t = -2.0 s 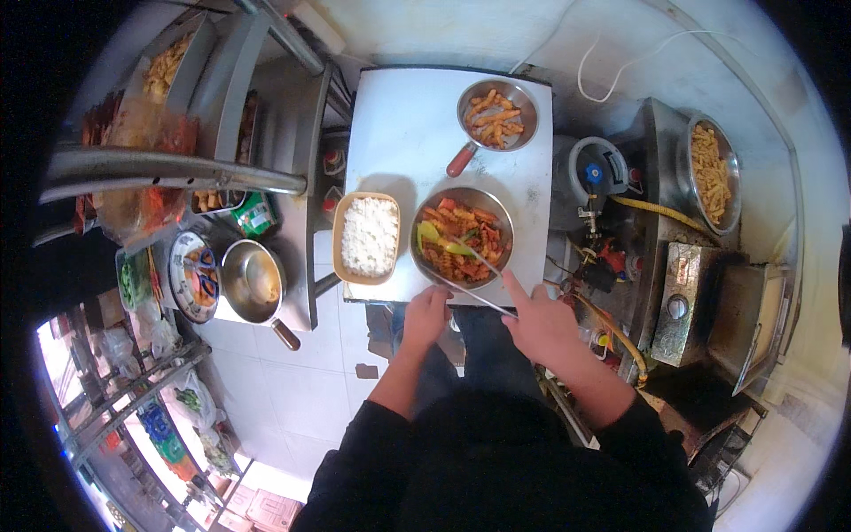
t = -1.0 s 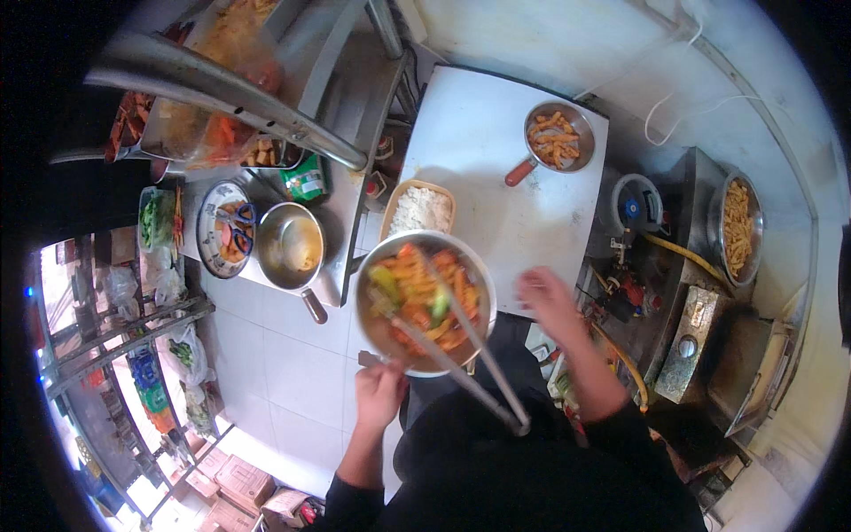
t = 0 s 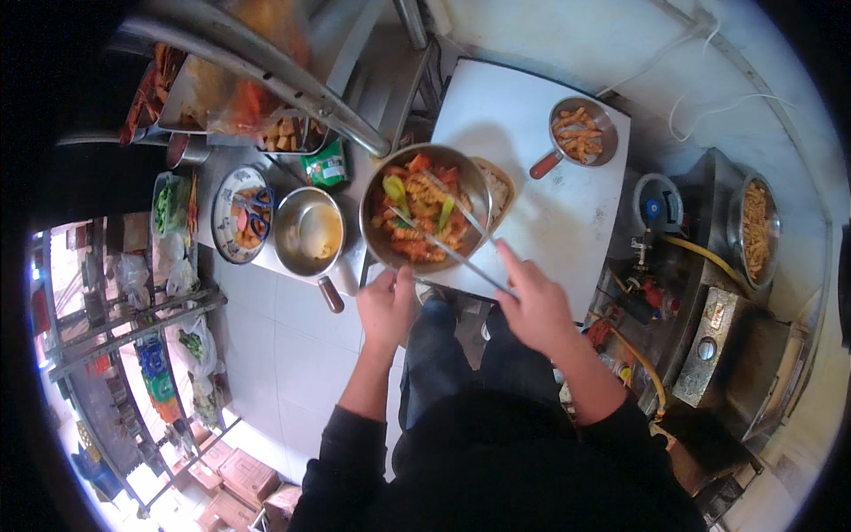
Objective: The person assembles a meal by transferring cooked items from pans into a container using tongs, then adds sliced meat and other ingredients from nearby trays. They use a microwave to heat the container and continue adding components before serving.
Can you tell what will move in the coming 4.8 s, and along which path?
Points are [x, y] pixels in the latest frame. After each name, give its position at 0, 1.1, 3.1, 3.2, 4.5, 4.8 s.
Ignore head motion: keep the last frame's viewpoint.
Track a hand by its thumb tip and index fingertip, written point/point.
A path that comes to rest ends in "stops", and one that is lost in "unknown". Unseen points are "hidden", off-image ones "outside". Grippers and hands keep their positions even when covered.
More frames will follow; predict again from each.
steel pan with handle: [425, 207] [464, 185] [434, 162] [434, 162] [428, 165] [455, 157]
metal tongs: [465, 242] [509, 234] [550, 298] [550, 298] [503, 186] [501, 182]
left hand: [407, 272]/[400, 290] [423, 237]/[406, 248] [403, 232]/[389, 241] [403, 232]/[390, 241] [403, 235]/[393, 239] [422, 223]/[411, 227]
right hand: [494, 297]/[502, 237] [525, 279]/[525, 230] [586, 346]/[579, 311] [585, 346]/[579, 313] [555, 241]/[536, 206] [570, 226]/[538, 193]

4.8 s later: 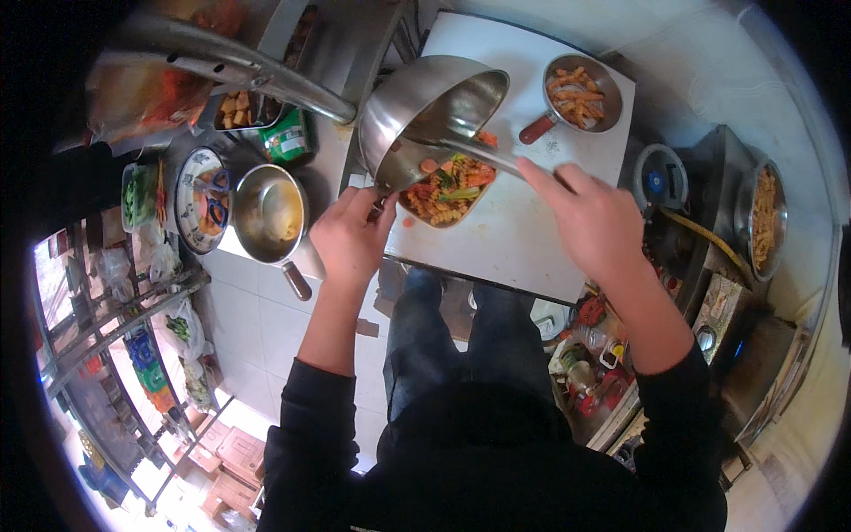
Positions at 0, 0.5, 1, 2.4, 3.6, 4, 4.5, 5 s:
steel pan with handle: [428, 120] [406, 118] [338, 146] [286, 182] [296, 182] [304, 178] [317, 185] [316, 189]
metal tongs: [481, 152] [504, 179] [478, 213] [475, 161] [525, 172] [513, 188] [536, 192] [532, 212]
left hand: [392, 197]/[378, 203] [375, 194]/[362, 198] [337, 229]/[324, 230] [317, 264]/[313, 264] [329, 266]/[324, 266] [334, 263]/[329, 263] [339, 265]/[335, 266] [339, 269]/[336, 269]
right hand: [567, 203]/[529, 163] [584, 211]/[548, 179] [538, 256]/[516, 216] [523, 208]/[510, 171] [559, 220]/[551, 190] [549, 237]/[545, 191] [565, 249]/[565, 212] [574, 268]/[569, 228]

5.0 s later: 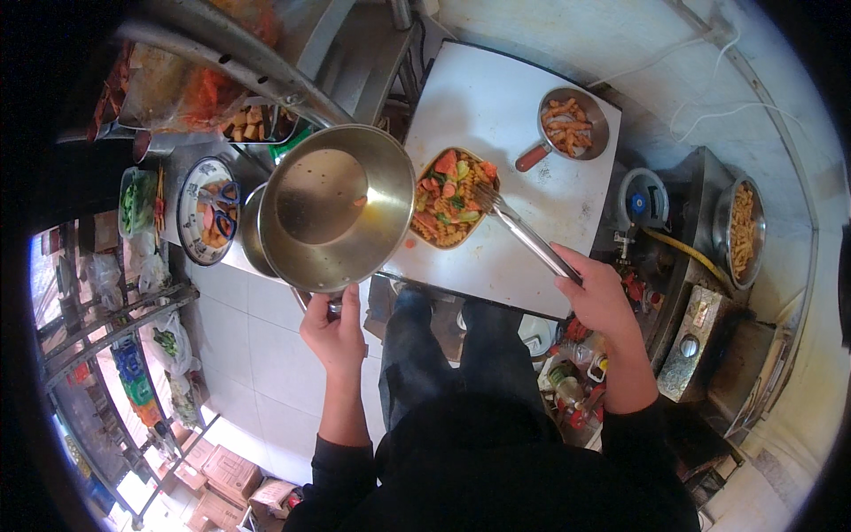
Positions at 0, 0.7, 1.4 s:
steel pan with handle: [336, 207] [531, 262] [539, 242]
metal tongs: [527, 234] [579, 286] [553, 265]
left hand: [349, 285]/[345, 285] [500, 308]/[488, 315] unknown
right hand: [566, 284]/[561, 249] [606, 333]/[604, 298] [590, 279]/[601, 281]

